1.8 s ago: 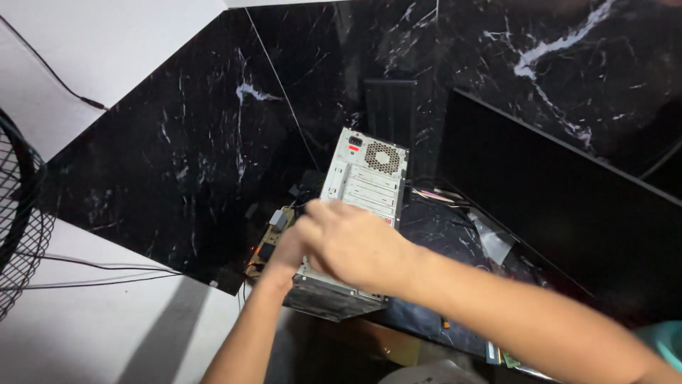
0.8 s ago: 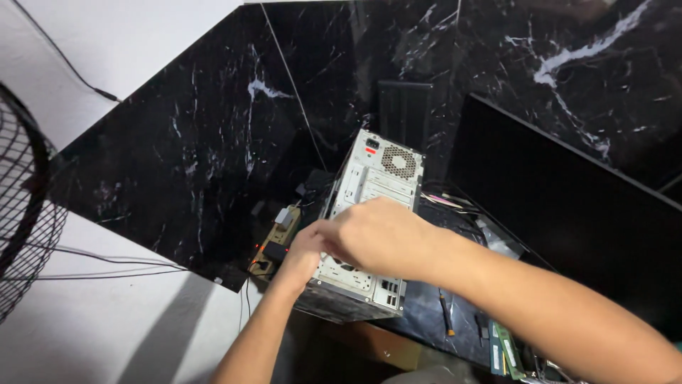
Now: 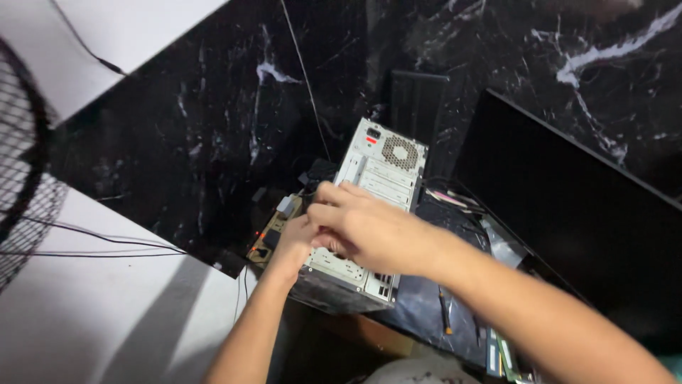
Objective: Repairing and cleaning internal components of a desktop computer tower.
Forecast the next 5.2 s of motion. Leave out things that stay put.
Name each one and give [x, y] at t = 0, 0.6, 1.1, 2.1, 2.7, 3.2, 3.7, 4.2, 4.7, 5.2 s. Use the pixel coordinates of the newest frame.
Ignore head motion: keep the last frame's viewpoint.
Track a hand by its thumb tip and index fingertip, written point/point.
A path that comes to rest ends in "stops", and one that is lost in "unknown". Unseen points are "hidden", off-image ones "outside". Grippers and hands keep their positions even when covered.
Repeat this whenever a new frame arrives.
desktop computer tower: [364, 215] [371, 215] [375, 216] [355, 206] [342, 217] [341, 218] [342, 217] [342, 220] [343, 210] [351, 224]
yellow-handled screwdriver: hidden [322, 214] hidden hidden hidden hidden [272, 262] hidden hidden hidden
left hand: [323, 216]/[329, 224] [325, 212]/[328, 232] [330, 223]/[334, 224] [298, 206]/[310, 202] [301, 229]/[308, 225] [290, 229]/[297, 218] [283, 228]/[291, 218] [288, 279]/[288, 262] [297, 272]/[295, 249] [311, 277]/[308, 256]
right hand: [316, 246]/[316, 231] [325, 189]/[321, 190] [296, 212]/[285, 213] [263, 184]/[263, 203] [259, 202]/[253, 213] [239, 229]/[229, 236] [216, 227]/[212, 239] [208, 238]/[206, 249] [366, 147]/[374, 148] [373, 130]/[363, 140]

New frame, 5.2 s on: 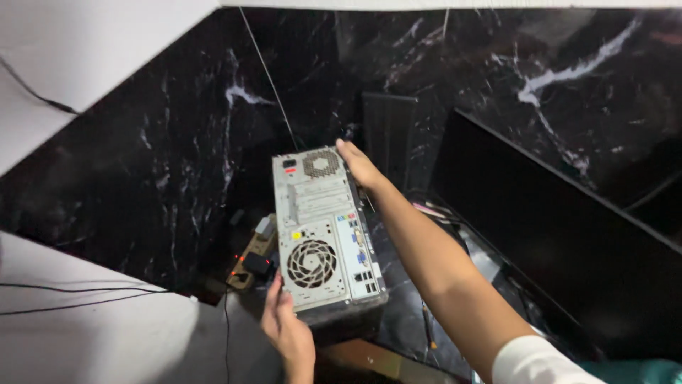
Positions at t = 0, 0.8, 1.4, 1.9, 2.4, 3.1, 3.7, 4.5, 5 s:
desktop computer tower: [326, 235] [392, 229] [395, 217] [405, 229] stops
yellow-handled screwdriver: hidden hidden hidden [348, 226] [337, 245] [336, 273] [322, 263] [300, 248] [296, 251]
left hand: [285, 295]/[281, 274] [336, 274]/[340, 253] [337, 258]/[342, 234] [341, 270]/[345, 258] [345, 275]/[346, 261] [345, 272]/[345, 257] [342, 269]/[340, 255] [341, 251]/[336, 244] [337, 252]/[346, 243]
right hand: [342, 140]/[333, 150] [450, 139]/[440, 149] [444, 126]/[450, 128] [373, 175]/[340, 208] [342, 195]/[320, 226] [333, 195]/[315, 228] [284, 242]/[304, 227] [300, 253]/[296, 232] [289, 262]/[280, 240]

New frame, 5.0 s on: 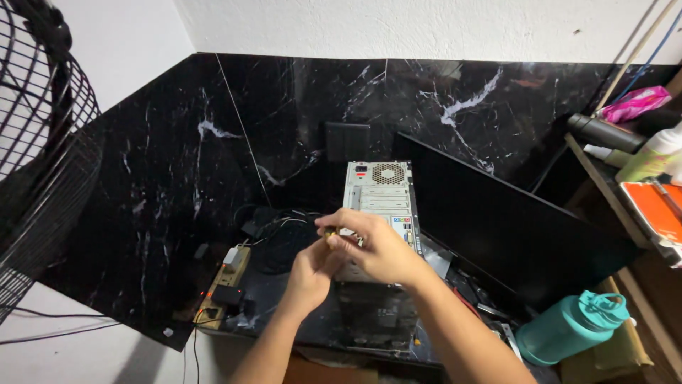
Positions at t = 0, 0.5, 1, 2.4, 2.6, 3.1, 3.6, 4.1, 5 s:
yellow-handled screwdriver: [332, 233] [336, 239] [322, 243] [336, 238] [336, 231] [333, 239] [337, 238] [439, 230] [493, 291]
left hand: [343, 253]/[350, 245] [343, 255]/[344, 245] [341, 266]/[334, 247] [339, 258]/[338, 249] [341, 253]/[337, 242] [341, 257]/[336, 247] [344, 281]/[339, 274] [361, 268]/[354, 266] [429, 326]/[420, 319]
right hand: [328, 243]/[317, 225] [329, 248]/[326, 230] [324, 253]/[320, 224] [334, 245]/[331, 229] [334, 241]/[331, 226] [330, 246]/[324, 228] [333, 238]/[334, 226] [455, 221]/[463, 208] [495, 288]/[493, 280]

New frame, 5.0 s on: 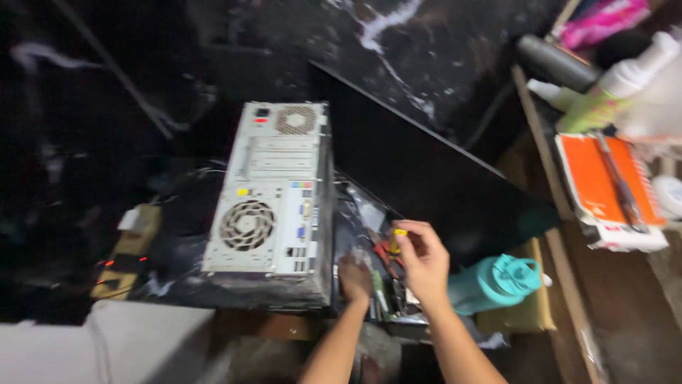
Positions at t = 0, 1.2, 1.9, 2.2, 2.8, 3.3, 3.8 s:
yellow-handled screwdriver: [397, 240] [241, 166] [200, 156] [207, 158] [193, 155] [184, 153] [178, 161]
left hand: [361, 263]/[352, 256] [231, 179]/[239, 169] [203, 179]/[213, 168] [217, 183]/[223, 175] [203, 169]/[208, 144] [208, 167]/[200, 154] [203, 172]/[207, 162]
right hand: [400, 236]/[400, 227] [233, 170]/[235, 154] [191, 147]/[181, 129] [190, 148]/[180, 130] [175, 148]/[170, 136] [163, 157]/[154, 143] [159, 160]/[147, 145]

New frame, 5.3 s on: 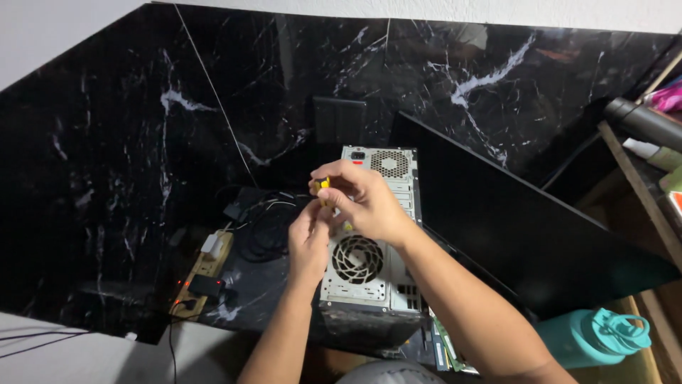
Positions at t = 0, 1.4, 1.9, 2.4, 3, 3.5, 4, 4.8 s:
left hand: [327, 207]/[332, 195] [329, 244]/[334, 242] [329, 247]/[332, 245] [325, 245]/[329, 244] [327, 244]/[334, 241] stops
right hand: [319, 194]/[313, 177] [314, 197]/[316, 180] [314, 199]/[311, 185] [318, 197]/[315, 181] [305, 200]/[310, 175] [309, 205]/[303, 176] [306, 198]/[301, 172] [314, 205]/[298, 187]

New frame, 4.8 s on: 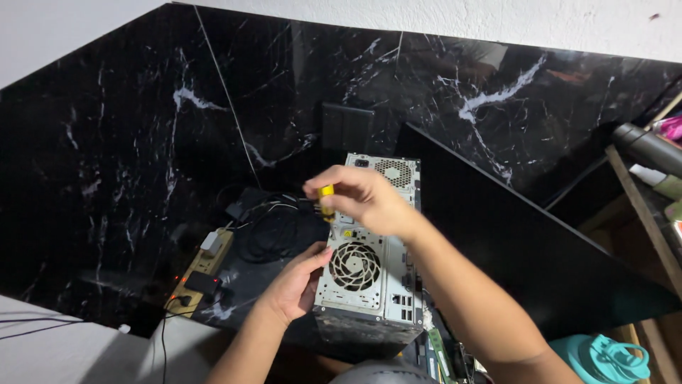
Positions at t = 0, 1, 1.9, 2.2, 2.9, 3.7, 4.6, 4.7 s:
yellow-handled screwdriver: [327, 204] [330, 197] [346, 220] [346, 220] [348, 222] [344, 213] [401, 244] [400, 250]
left hand: [328, 251]/[338, 247] [332, 250]/[340, 247] [338, 252]/[342, 250] [341, 249]/[345, 249] [344, 253]/[349, 253] [342, 252]/[347, 251] [336, 257]/[342, 254] [334, 257]/[343, 252]
right hand: [322, 210]/[308, 191] [315, 165]/[332, 204] [321, 167]/[315, 184] [344, 169]/[335, 174] [318, 175]/[312, 196] [340, 160]/[336, 167] [334, 245]/[343, 239] [339, 250]/[344, 238]

